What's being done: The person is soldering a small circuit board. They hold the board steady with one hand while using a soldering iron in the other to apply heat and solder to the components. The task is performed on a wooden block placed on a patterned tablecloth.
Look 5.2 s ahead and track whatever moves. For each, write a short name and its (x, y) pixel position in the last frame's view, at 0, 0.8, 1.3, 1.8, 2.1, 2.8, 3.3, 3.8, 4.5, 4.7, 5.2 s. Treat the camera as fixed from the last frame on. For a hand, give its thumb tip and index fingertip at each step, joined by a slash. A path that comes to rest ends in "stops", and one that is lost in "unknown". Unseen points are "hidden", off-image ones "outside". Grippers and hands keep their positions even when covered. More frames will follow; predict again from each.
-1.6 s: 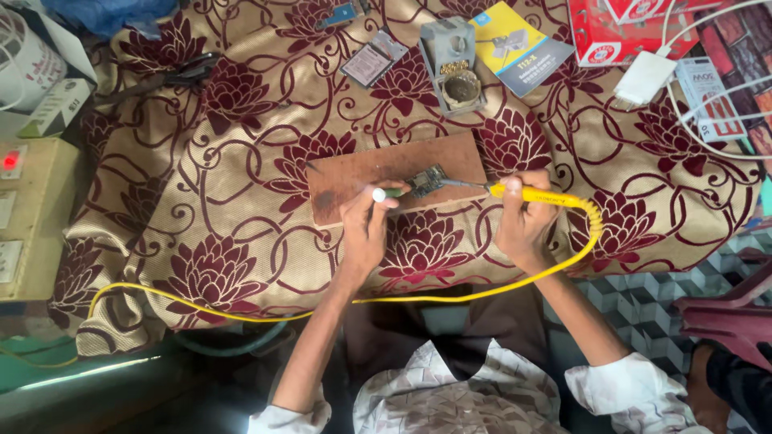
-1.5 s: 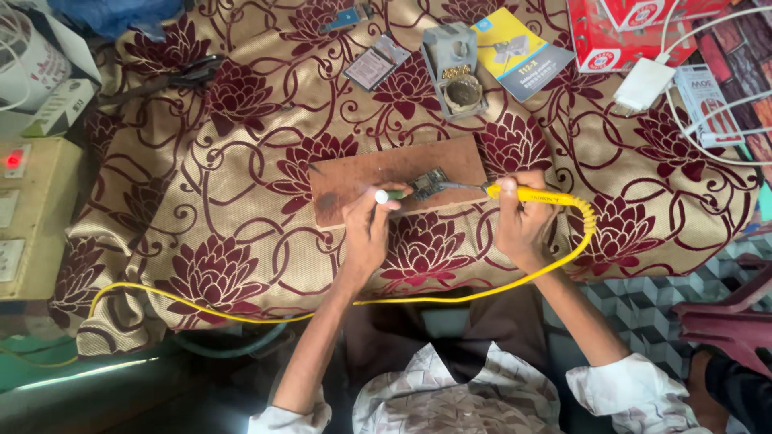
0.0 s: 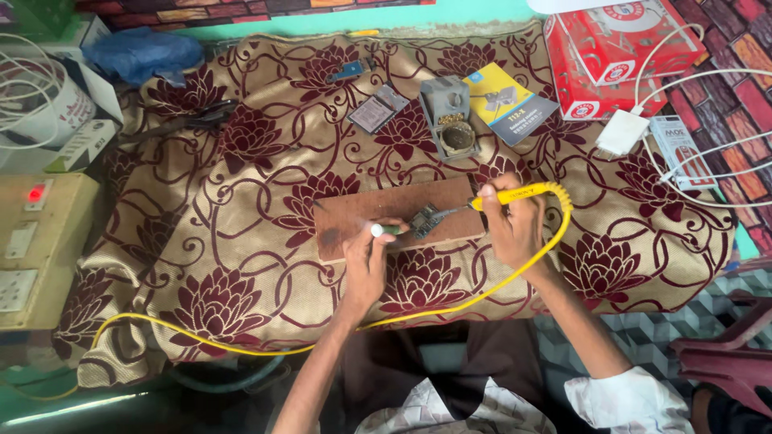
yellow soldering iron: (495, 200) (483, 191) (482, 186) (530, 161) (500, 159) (516, 189) (532, 233) (528, 232) (510, 253) (510, 252) (508, 262)
left hand: (386, 228)/(394, 231) (386, 229)/(393, 234) (385, 228)/(395, 232) (373, 225)/(391, 219) (366, 224)/(386, 218) (365, 226)/(378, 218) (378, 226)/(392, 221) stops
right hand: (486, 188)/(488, 197) (466, 187)/(473, 193) (464, 183)/(472, 195) (527, 158)/(532, 149) (499, 158)/(502, 144) (516, 192)/(518, 179) (552, 220)/(531, 223) (548, 225)/(532, 228) (506, 251)/(503, 244) (509, 251)/(506, 243) (503, 254)/(506, 247)

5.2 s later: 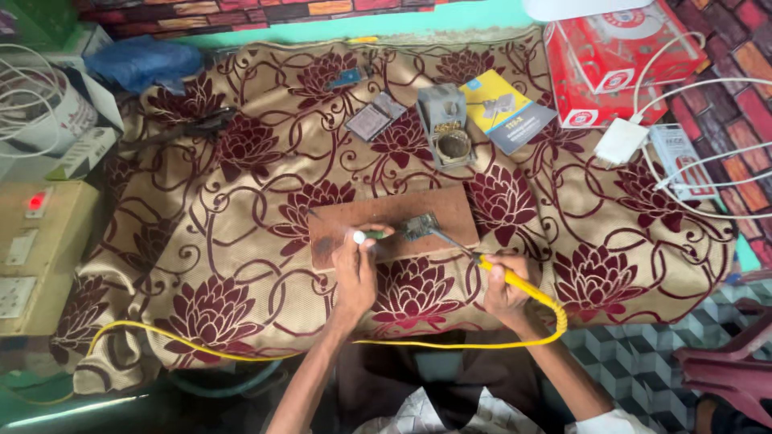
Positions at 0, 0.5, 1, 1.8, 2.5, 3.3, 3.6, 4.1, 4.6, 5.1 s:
yellow soldering iron: (499, 272) (521, 239) (515, 231) (519, 232) (520, 234) (515, 226) (496, 211) (529, 198) (498, 164) (513, 186)
right hand: (494, 265)/(497, 258) (536, 229)/(517, 228) (527, 220)/(509, 222) (533, 222)/(512, 226) (536, 222)/(517, 228) (520, 211)/(510, 222) (496, 202)/(488, 208) (541, 196)/(531, 193) (497, 157)/(500, 149) (526, 180)/(518, 170)

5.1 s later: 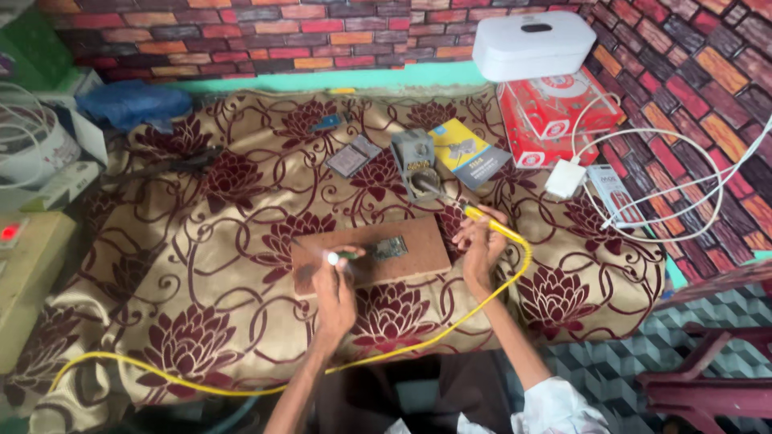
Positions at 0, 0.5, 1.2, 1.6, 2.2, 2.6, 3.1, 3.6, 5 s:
yellow soldering iron: (476, 215) (469, 257) (473, 254) (477, 250) (475, 250) (476, 247) (489, 237) (462, 203) (481, 252)
right hand: (486, 209)/(480, 201) (479, 247)/(467, 249) (480, 242)/(467, 249) (483, 235)/(471, 245) (483, 234)/(471, 245) (485, 235)/(470, 245) (503, 230)/(489, 228) (456, 201)/(457, 189) (493, 241)/(477, 243)

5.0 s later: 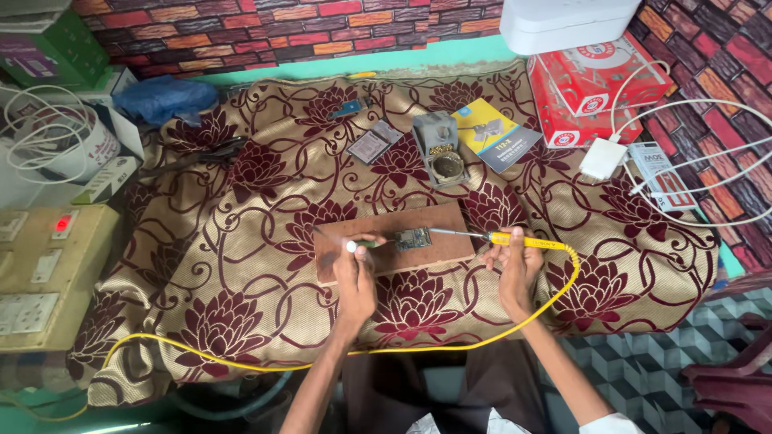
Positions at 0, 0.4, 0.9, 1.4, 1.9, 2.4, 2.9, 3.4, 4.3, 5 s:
yellow soldering iron: (505, 240) (499, 238) (498, 239) (500, 238) (487, 248) (497, 242) (503, 238) (501, 239) (508, 242) (507, 241)
right hand: (518, 228)/(502, 230) (512, 228)/(495, 231) (508, 229)/(490, 233) (513, 228)/(495, 233) (491, 244)/(484, 242) (510, 237)/(499, 233) (518, 229)/(501, 230) (514, 228)/(499, 232) (521, 228)/(504, 235) (516, 227)/(505, 236)

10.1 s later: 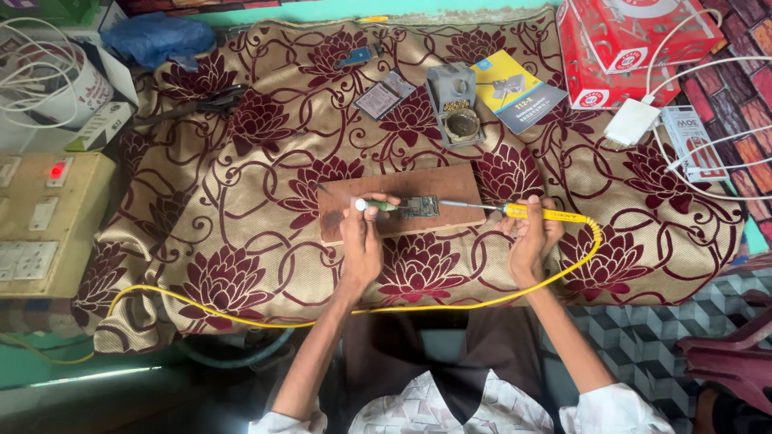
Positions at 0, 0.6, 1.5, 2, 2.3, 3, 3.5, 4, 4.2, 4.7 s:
yellow soldering iron: (520, 211) (516, 209) (516, 209) (524, 208) (523, 214) (527, 209) (514, 212) (512, 210) (510, 208) (540, 188)
green screwdriver with white cap: (379, 205) (382, 205) (381, 205) (371, 206) (376, 202) (394, 212) (404, 215) (394, 210) stops
left hand: (371, 205)/(385, 199) (371, 203)/(386, 200) (373, 205)/(386, 200) (361, 204)/(375, 196) (366, 199)/(378, 193) (392, 211)/(403, 204) (390, 221)/(407, 209) (382, 215)/(397, 213) (382, 220)/(397, 208) (384, 219)/(399, 206)
right hand: (533, 196)/(522, 205) (530, 196)/(516, 204) (526, 194)/(515, 206) (541, 192)/(526, 200) (540, 194)/(528, 200) (549, 194)/(531, 197) (527, 200)/(516, 209) (528, 199)/(514, 205) (526, 195)/(513, 200) (564, 182)/(545, 177)

